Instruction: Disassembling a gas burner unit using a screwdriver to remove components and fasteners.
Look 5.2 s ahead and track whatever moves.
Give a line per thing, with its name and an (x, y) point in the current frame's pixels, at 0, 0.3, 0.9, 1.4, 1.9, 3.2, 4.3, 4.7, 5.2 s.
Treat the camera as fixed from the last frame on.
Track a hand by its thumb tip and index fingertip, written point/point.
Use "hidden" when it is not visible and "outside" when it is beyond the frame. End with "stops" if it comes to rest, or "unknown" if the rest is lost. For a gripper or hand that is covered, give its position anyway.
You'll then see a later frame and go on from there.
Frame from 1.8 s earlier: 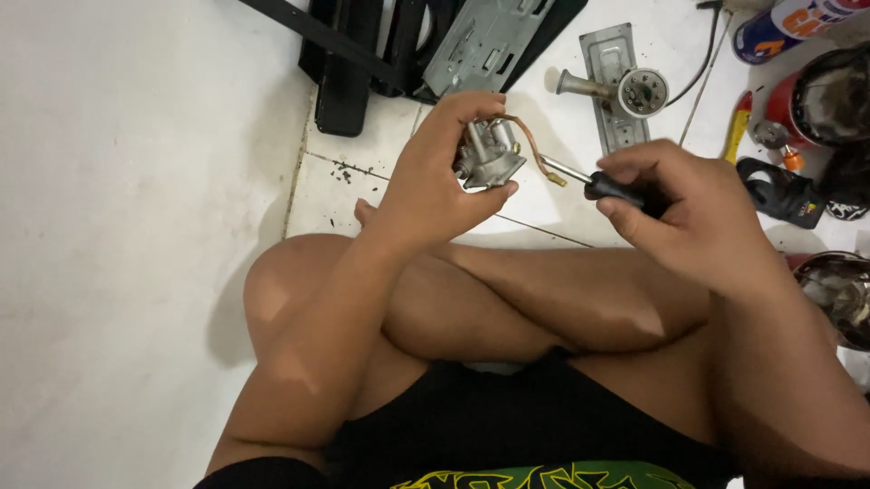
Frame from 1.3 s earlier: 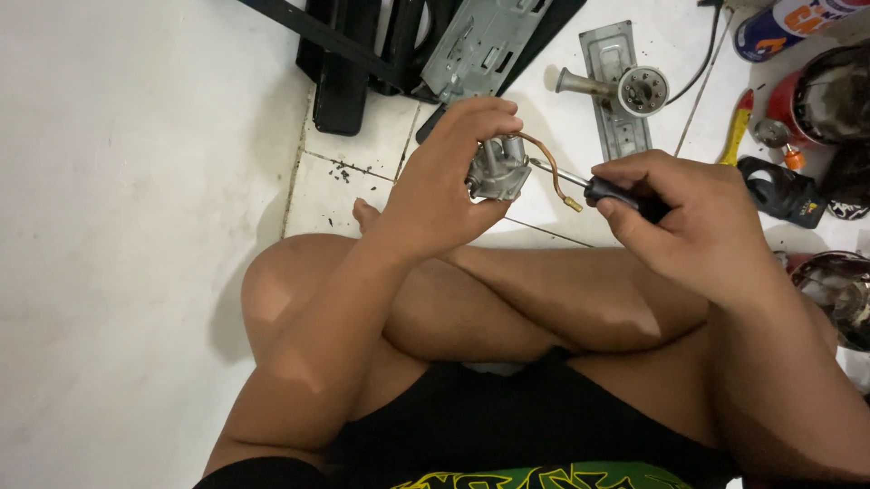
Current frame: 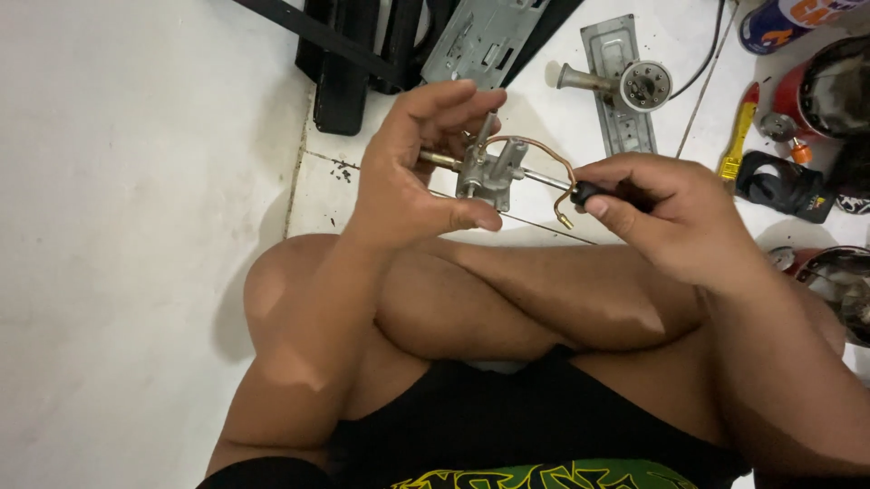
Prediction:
metal gas valve with copper tube: (487, 173) (469, 172) (456, 165) (466, 173) (468, 171) (480, 188) (472, 158) (469, 159) (484, 169)
black-handled screwdriver: (585, 194) (566, 193) (545, 200) (543, 210) (537, 198) (540, 214) (544, 194) (544, 200) (557, 207)
left hand: (497, 239)/(464, 94) (426, 122)/(398, 101) (445, 132)/(433, 92) (453, 143)/(468, 133) (457, 145)/(467, 130) (473, 155)/(490, 153) (457, 126)/(472, 111) (445, 126)/(465, 106) (470, 144)/(483, 125)
right hand: (597, 211)/(581, 181) (572, 213)/(559, 179) (547, 217)/(539, 189) (542, 226)/(521, 188) (545, 203)/(532, 168) (543, 221)/(538, 261) (540, 208)/(535, 174) (541, 213)/(530, 183) (541, 217)/(540, 191)

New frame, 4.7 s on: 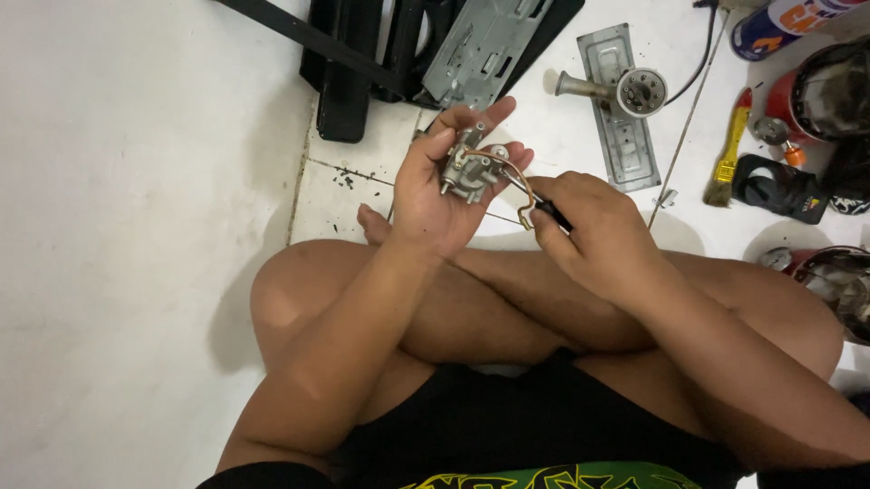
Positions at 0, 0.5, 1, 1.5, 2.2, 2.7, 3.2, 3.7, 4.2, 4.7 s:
metal gas valve with copper tube: (470, 167) (485, 176) (447, 159) (441, 161) (450, 165) (458, 168) (457, 160) (492, 192) stops
black-handled screwdriver: (544, 206) (557, 213) (551, 177) (540, 183) (546, 190) (547, 195) (562, 192) (569, 207) stops
left hand: (447, 135)/(467, 116) (471, 152)/(483, 134) (425, 133)/(434, 119) (417, 131)/(427, 120) (428, 138)/(434, 124) (438, 142)/(445, 128) (437, 131)/(446, 120) (471, 156)/(489, 148) (473, 162)/(490, 154) (480, 166)/(492, 157)
right hand: (541, 219)/(529, 190) (541, 223)/(540, 198) (577, 193)/(600, 157) (572, 189)/(566, 174) (547, 198)/(555, 181) (535, 208)/(542, 175) (555, 204)/(556, 177) (516, 201)/(526, 195) (516, 211)/(526, 202) (522, 209)/(532, 201)

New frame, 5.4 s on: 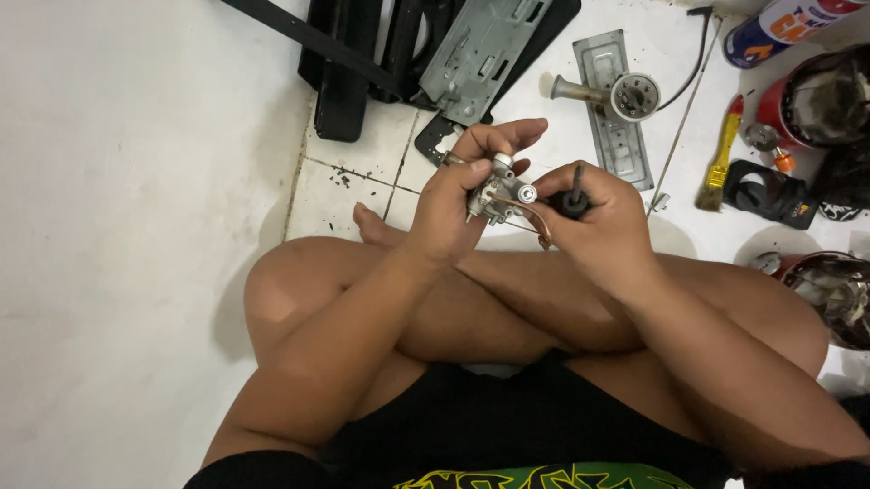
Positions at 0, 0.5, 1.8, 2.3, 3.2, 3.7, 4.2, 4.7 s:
metal gas valve with copper tube: (500, 194) (497, 192) (492, 172) (492, 172) (496, 175) (511, 177) (512, 197) (517, 186)
black-handled screwdriver: (575, 201) (574, 193) (596, 206) (594, 211) (602, 212) (612, 182) (595, 190) (600, 198)
small brass screw: hidden hidden (543, 192) (541, 195) (550, 192) (565, 174) hidden hidden
left hand: (486, 167)/(501, 156) (482, 163)/(496, 152) (465, 143)/(477, 123) (454, 125)/(486, 137) (466, 133)/(487, 142) (483, 146)/(495, 130) (487, 155)/(484, 160) (500, 154)/(502, 106)
right hand: (530, 209)/(538, 197) (522, 207)/(539, 191) (549, 199)/(554, 188) (546, 202)/(550, 191) (553, 204)/(557, 190) (569, 182)/(575, 170) (552, 208)/(555, 176) (542, 208)/(561, 173)

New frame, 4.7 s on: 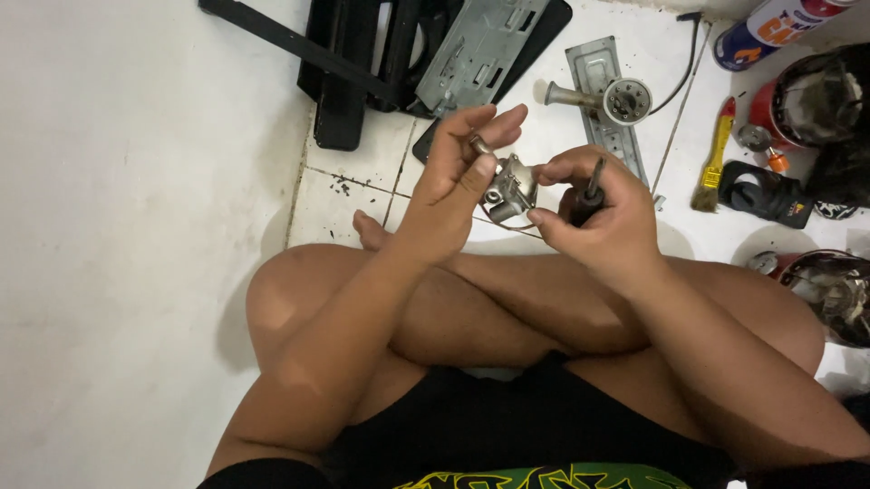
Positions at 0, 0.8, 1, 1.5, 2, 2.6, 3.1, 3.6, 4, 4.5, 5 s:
metal gas valve with copper tube: (508, 189) (522, 194) (525, 193) (544, 184) (546, 180) (526, 163) (511, 158) (524, 161) stops
black-handled screwdriver: (590, 198) (601, 193) (604, 190) (602, 177) (598, 172) (596, 172) (588, 180) (614, 191) (593, 196) (578, 200) (580, 201)
left hand: (490, 157)/(491, 110) (496, 182)/(508, 117) (502, 207)/(508, 116) (512, 208)/(513, 112) (524, 201)/(507, 115) (487, 172)/(489, 111) (521, 167)/(509, 135) (535, 193)/(520, 125) (538, 196)/(526, 131) (528, 194)/(520, 132) (527, 195)/(521, 138)
right hand: (534, 210)/(552, 175) (546, 206)/(562, 162) (550, 207)/(565, 163) (579, 189)/(575, 160) (574, 178)/(566, 161) (567, 171)/(561, 161) (550, 180)/(552, 169) (561, 174)/(575, 165) (548, 175)/(555, 164) (551, 170)/(552, 163) (552, 168)/(549, 166)

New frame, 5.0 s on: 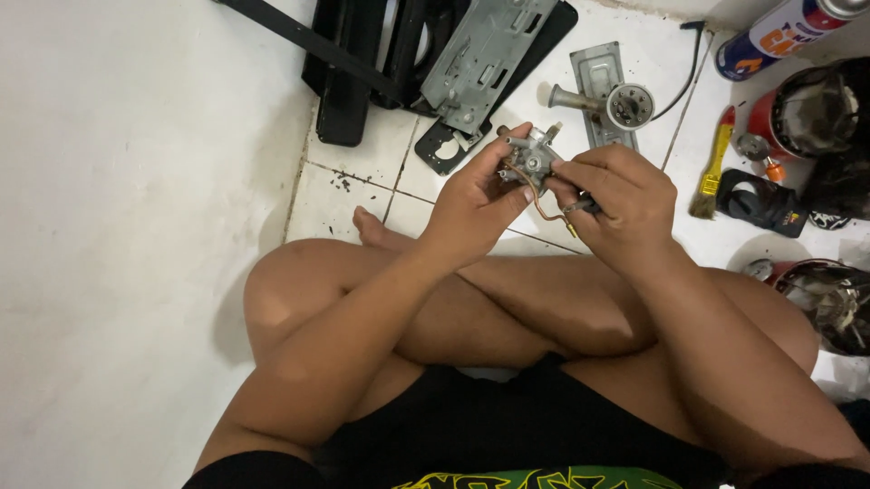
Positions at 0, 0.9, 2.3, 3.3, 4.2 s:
metal gas valve with copper tube: (530, 160) (493, 145) (453, 154) stops
black-handled screwdriver: (586, 202) (565, 158) (559, 160) (511, 217) (503, 218)
left hand: (532, 195)/(528, 139) (475, 144)/(497, 140) (411, 110)/(461, 142) (431, 129)/(443, 135) (448, 135)/(455, 139)
right hand: (559, 169)/(556, 167) (554, 172)/(553, 164) (556, 185)/(566, 144) (517, 228)/(506, 198) (508, 228)/(488, 197)

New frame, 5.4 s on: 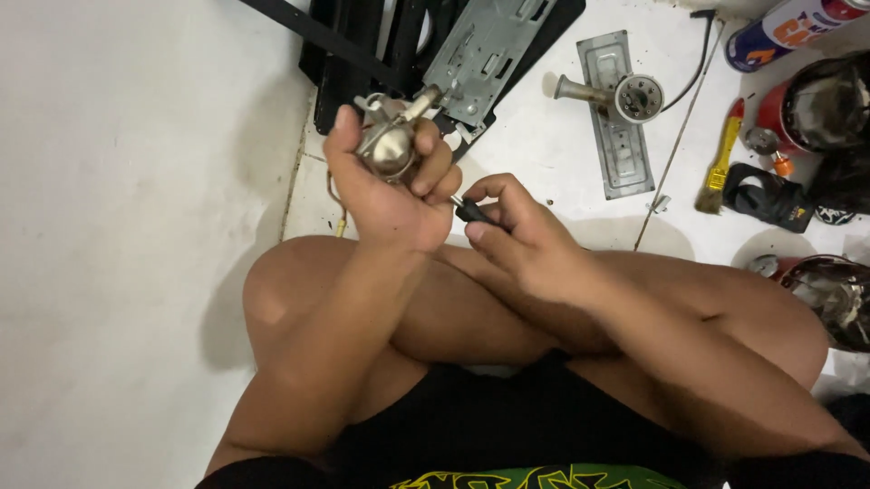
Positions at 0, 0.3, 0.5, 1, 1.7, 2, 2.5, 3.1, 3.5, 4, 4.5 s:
metal gas valve with copper tube: (387, 145) (387, 141) (386, 142) (389, 142) (393, 133) (432, 121) (471, 160) (500, 179) (529, 178) (539, 183) (532, 157)
black-handled screwdriver: (470, 211) (468, 210) (470, 212) (462, 206) (483, 203) (553, 153) (584, 143) (572, 160) (591, 142) (590, 140) (601, 135)
left hand: (325, 104)/(393, 131) (331, 101)/(393, 129) (333, 103)/(393, 126) (333, 113)/(395, 116) (338, 109)/(407, 105) (452, 127)/(428, 108) (512, 178)/(463, 118) (523, 185)/(512, 127) (527, 186)/(530, 138) (526, 195)/(537, 155) (523, 197)/(504, 118)
right hand: (478, 226)/(468, 199) (477, 221)/(451, 191) (479, 224)/(461, 199) (478, 231)/(488, 190) (504, 232)/(489, 201) (558, 183)/(559, 150) (578, 169)/(590, 136) (545, 179)/(552, 171) (563, 164)/(565, 161) (566, 159)/(562, 152) (570, 153)/(577, 143)

